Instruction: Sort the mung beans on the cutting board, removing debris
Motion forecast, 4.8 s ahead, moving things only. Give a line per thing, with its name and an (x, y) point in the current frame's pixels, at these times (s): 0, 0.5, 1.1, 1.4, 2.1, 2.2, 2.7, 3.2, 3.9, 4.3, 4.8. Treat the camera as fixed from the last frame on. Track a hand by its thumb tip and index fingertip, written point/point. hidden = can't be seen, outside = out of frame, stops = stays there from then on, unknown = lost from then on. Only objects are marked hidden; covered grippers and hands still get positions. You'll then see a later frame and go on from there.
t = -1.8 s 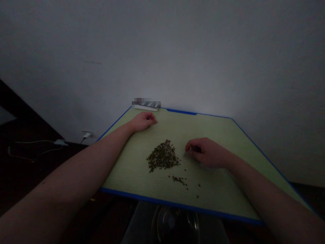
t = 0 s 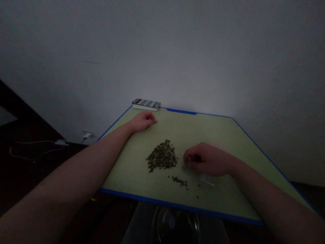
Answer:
clear plastic scraper: (196, 173) (195, 158) (199, 152) (189, 151) (214, 142) (213, 144) (217, 140) (213, 138) (231, 141) (228, 138) (213, 135)
right hand: (192, 165)/(185, 167) (194, 153)/(189, 153) (196, 147)/(192, 147) (188, 147)/(183, 146) (209, 136)/(208, 136) (207, 139)/(205, 139) (215, 135)/(210, 134) (213, 134)/(206, 135) (235, 139)/(225, 138) (229, 135)/(220, 133) (216, 136)/(206, 136)

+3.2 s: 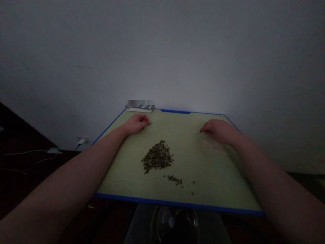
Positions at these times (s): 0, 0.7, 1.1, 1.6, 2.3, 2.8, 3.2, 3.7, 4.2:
clear plastic scraper: (207, 136) (224, 137) (221, 134) (206, 133) (184, 153) (187, 156) (184, 155) (181, 158) (182, 166)
right hand: (207, 131)/(200, 133) (227, 135)/(219, 135) (222, 132)/(213, 130) (209, 134)/(200, 134) (185, 152)/(175, 155) (191, 155)/(181, 157) (188, 154)/(177, 153) (184, 154)/(174, 154) (185, 163)/(175, 162)

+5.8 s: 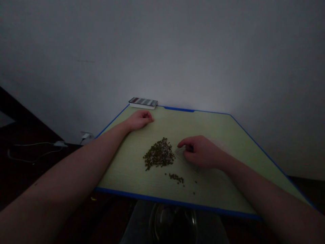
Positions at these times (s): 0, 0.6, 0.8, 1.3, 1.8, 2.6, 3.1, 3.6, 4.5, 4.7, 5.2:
clear plastic scraper: (186, 154) (210, 147) (194, 149) (185, 153) (185, 156) (183, 155) (187, 152) (206, 144) (182, 156) (184, 157) (182, 165)
right hand: (188, 153)/(179, 149) (209, 142)/(203, 140) (195, 145)/(186, 143) (190, 151)/(178, 149) (189, 155)/(180, 153) (187, 152)/(179, 150) (189, 150)/(182, 148) (203, 140)/(200, 139) (184, 153)/(175, 152) (186, 154)/(176, 153) (185, 162)/(173, 163)

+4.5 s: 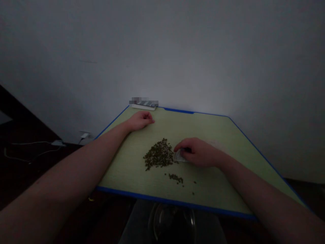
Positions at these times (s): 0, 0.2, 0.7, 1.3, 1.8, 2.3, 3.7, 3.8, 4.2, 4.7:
clear plastic scraper: (182, 157) (183, 158) (182, 166) (176, 168) (191, 173) (187, 184) (176, 197) (178, 202) (191, 151) (187, 140)
small cluster of mung beans: (176, 178) (176, 178) (176, 178) (176, 178) (180, 187) (180, 189) hidden hidden hidden hidden
right hand: (184, 154)/(174, 153) (185, 155)/(175, 154) (185, 163)/(173, 163) (176, 164)/(165, 165) (195, 170)/(184, 168) (186, 177)/(177, 177) (177, 195)/(164, 199) (180, 203)/(166, 208) (192, 150)/(183, 134) (186, 137)/(181, 132)

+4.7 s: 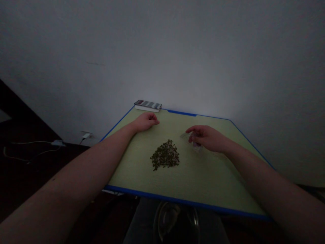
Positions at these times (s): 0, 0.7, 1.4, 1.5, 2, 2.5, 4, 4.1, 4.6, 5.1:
clear plastic scraper: (192, 141) (171, 134) (172, 142) (175, 145) (186, 154) (195, 154) (204, 169) (204, 169) (196, 174) (193, 191)
right hand: (191, 139)/(186, 134) (175, 132)/(168, 129) (175, 140)/(167, 138) (177, 143)/(169, 141) (191, 153)/(182, 148) (203, 154)/(193, 151) (206, 164)/(197, 163) (206, 163)/(197, 162) (200, 169)/(190, 168) (203, 187)/(188, 188)

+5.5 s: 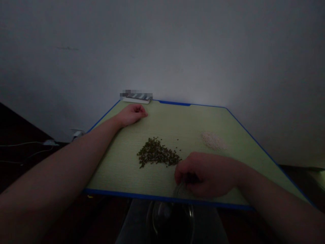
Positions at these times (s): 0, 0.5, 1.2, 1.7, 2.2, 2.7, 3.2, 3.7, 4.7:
clear plastic scraper: (185, 190) (191, 153) (190, 168) (183, 190) (184, 182) (187, 164) (183, 167) (178, 164) (180, 190)
right hand: (195, 187)/(179, 189) (199, 152)/(190, 151) (194, 162)/(183, 162) (193, 182)/(178, 182) (194, 179)/(178, 179) (190, 161)/(180, 159) (187, 164)/(177, 163) (181, 160)/(170, 160) (187, 184)/(174, 186)

